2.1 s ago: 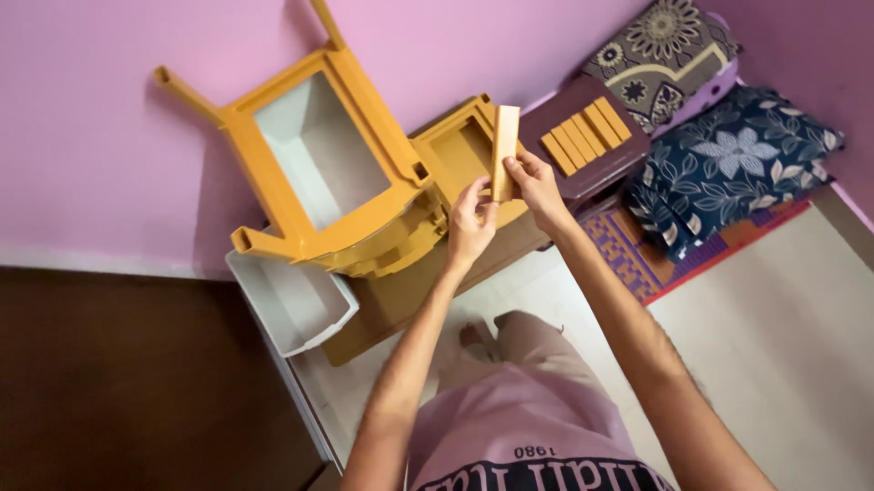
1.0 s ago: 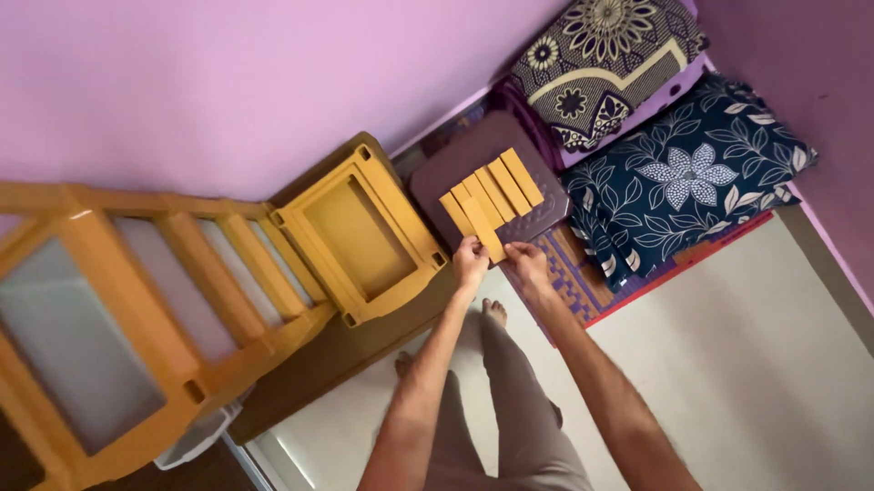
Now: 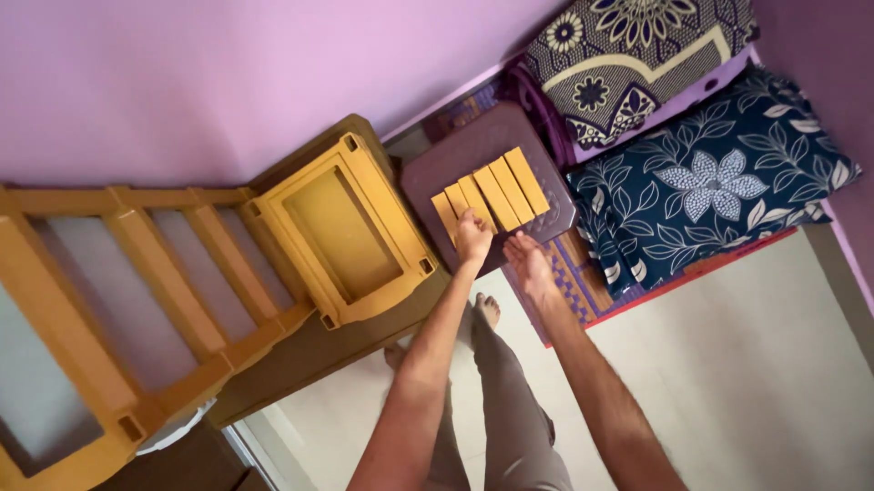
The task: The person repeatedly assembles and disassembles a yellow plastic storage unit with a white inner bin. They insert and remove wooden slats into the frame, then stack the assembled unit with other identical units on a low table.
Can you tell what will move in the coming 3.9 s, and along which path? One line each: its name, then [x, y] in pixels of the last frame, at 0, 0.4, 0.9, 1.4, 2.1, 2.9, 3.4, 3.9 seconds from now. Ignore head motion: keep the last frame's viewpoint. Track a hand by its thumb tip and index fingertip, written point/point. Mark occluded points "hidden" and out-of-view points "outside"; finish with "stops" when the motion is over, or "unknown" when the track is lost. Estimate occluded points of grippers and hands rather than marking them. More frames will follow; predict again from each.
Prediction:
left hand: [487, 220]/[475, 209] [445, 249]/[437, 238] [227, 322]/[225, 306] [91, 356]/[81, 348] [192, 250]/[181, 216] [193, 231]/[164, 188] [180, 258]/[142, 221] [147, 331]/[130, 306]
right hand: [519, 231]/[515, 231] [455, 267]/[444, 263] [323, 285]/[316, 284] [173, 298]/[187, 278] [80, 163]/[79, 108] [54, 138]/[56, 105] [78, 207]/[74, 184] [157, 319]/[147, 290]

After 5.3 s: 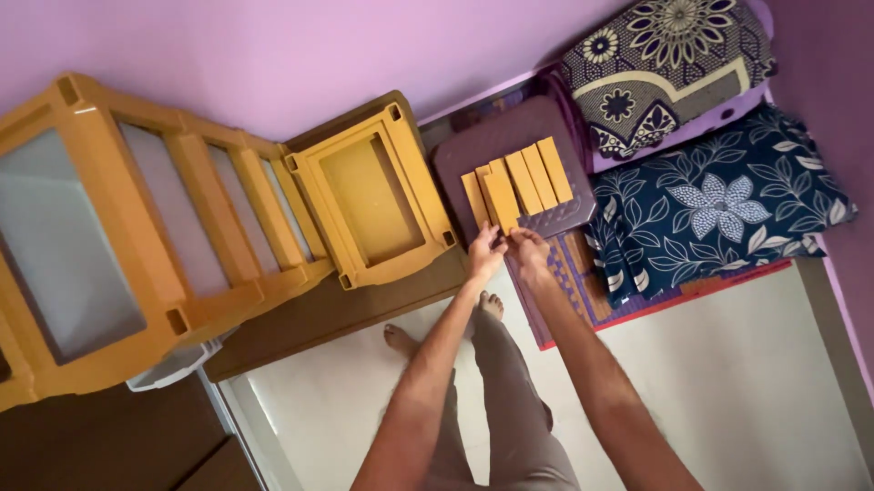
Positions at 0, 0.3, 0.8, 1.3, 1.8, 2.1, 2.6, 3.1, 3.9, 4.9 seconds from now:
yellow plastic post: [501, 200] [507, 193] [513, 187] stops
left hand: [508, 240]/[486, 211] [509, 230]/[490, 204] [491, 215]/[463, 202] [502, 232]/[481, 214] [341, 245]/[321, 214] [121, 312]/[104, 270] [28, 323]/[6, 292] [54, 240]/[23, 222] [114, 237]/[68, 220] [97, 240]/[89, 235]
right hand: [513, 226]/[514, 225] [515, 221]/[519, 218] [516, 218]/[520, 216] [488, 253]/[488, 251] [364, 230]/[345, 233] [201, 269]/[185, 273] [98, 286]/[86, 292] [49, 196]/[54, 188] outside outside

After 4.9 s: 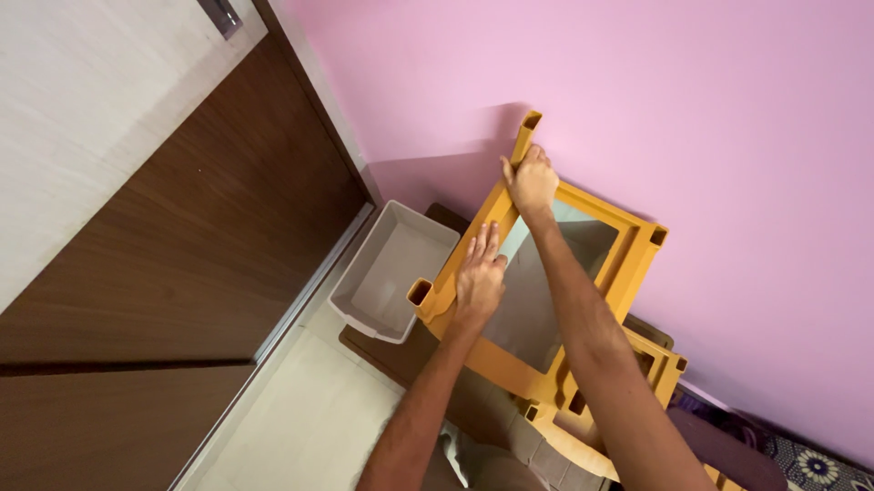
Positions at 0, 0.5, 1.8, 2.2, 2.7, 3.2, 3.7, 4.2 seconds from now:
yellow plastic post: [523, 143] [517, 137] [585, 429] outside outside outside outside [650, 480]
left hand: [496, 267]/[498, 262] [495, 269]/[497, 265] [582, 420]/[585, 399] outside outside outside outside/[637, 475] outside/[637, 472]
right hand: [502, 155]/[529, 152] [512, 163]/[529, 158] [570, 436]/[601, 427] outside outside outside outside outside

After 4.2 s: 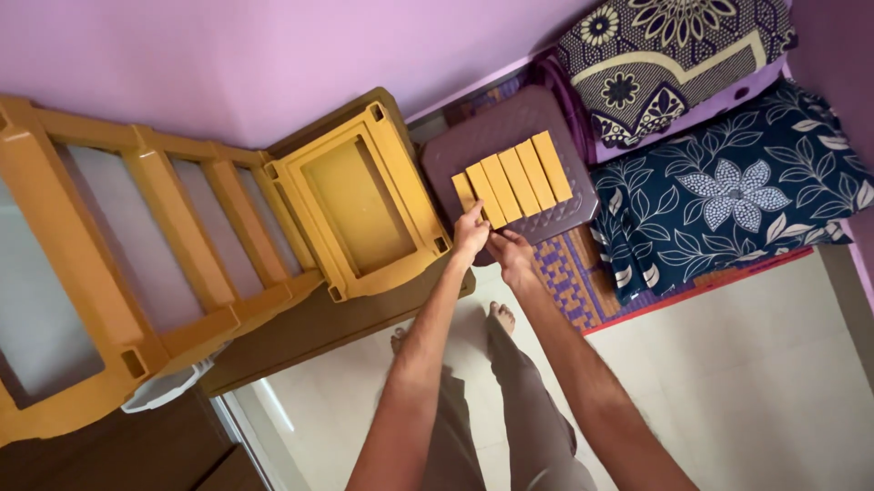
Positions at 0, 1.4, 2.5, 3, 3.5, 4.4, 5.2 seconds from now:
left hand: [486, 221]/[481, 198] outside [72, 336]/[44, 320] [63, 342]/[32, 324] [71, 339]/[30, 322] [70, 335]/[35, 319] [77, 334]/[55, 319]
right hand: [493, 233]/[502, 229] [63, 362]/[72, 336] [23, 362]/[31, 330] [8, 371]/[15, 340] outside outside outside

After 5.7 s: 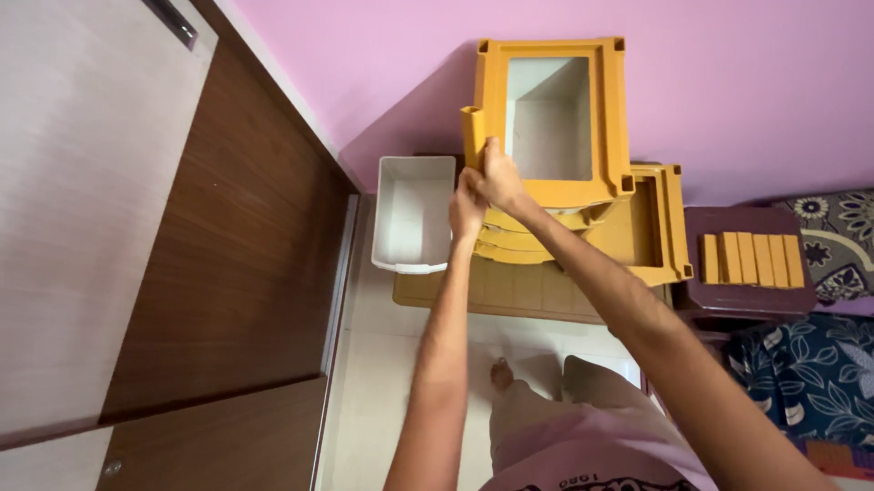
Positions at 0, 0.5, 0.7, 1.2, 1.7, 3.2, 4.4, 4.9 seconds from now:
yellow plastic post: [474, 140] [537, 161] [591, 160] [707, 217] [705, 262] [713, 248] stops
left hand: [485, 187]/[472, 170] [517, 176]/[511, 164] [586, 181]/[575, 160] [706, 232]/[693, 211] [703, 270]/[687, 255] [673, 258]/[672, 244] [603, 202]/[621, 174] [592, 192]/[595, 181]
right hand: [464, 169]/[483, 150] [539, 180]/[534, 173] [592, 192]/[587, 177] [710, 255]/[707, 252] [709, 290]/[704, 291] [661, 272]/[654, 268] [592, 206]/[598, 183] [593, 208]/[593, 192]

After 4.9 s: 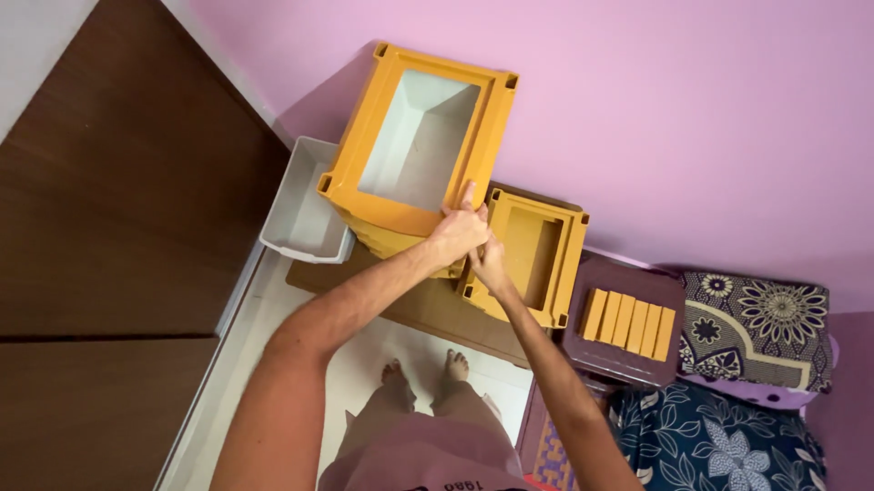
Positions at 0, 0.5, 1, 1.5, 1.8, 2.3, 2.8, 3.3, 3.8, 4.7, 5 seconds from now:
yellow plastic drawer frame: [418, 142] [422, 145] [405, 143] [436, 135] [439, 139] [432, 138] [422, 140] [429, 155] [425, 147] [414, 163] [416, 170]
left hand: [467, 227]/[475, 217] [464, 240]/[475, 229] [324, 212]/[310, 178] [364, 198]/[357, 177] [367, 205]/[366, 179] [359, 204]/[364, 176] [325, 170]/[327, 155] [457, 247]/[481, 231] [471, 237]/[484, 216] [510, 120]/[517, 85] [509, 119]/[514, 89]
right hand: [471, 242]/[475, 226] [473, 244]/[475, 234] [460, 212]/[487, 189] [356, 192]/[346, 162] [365, 197]/[356, 167] [354, 205]/[357, 170] [447, 218]/[475, 184] [472, 254]/[484, 234] [489, 236]/[493, 216] [495, 128]/[496, 123] [493, 133]/[497, 123]

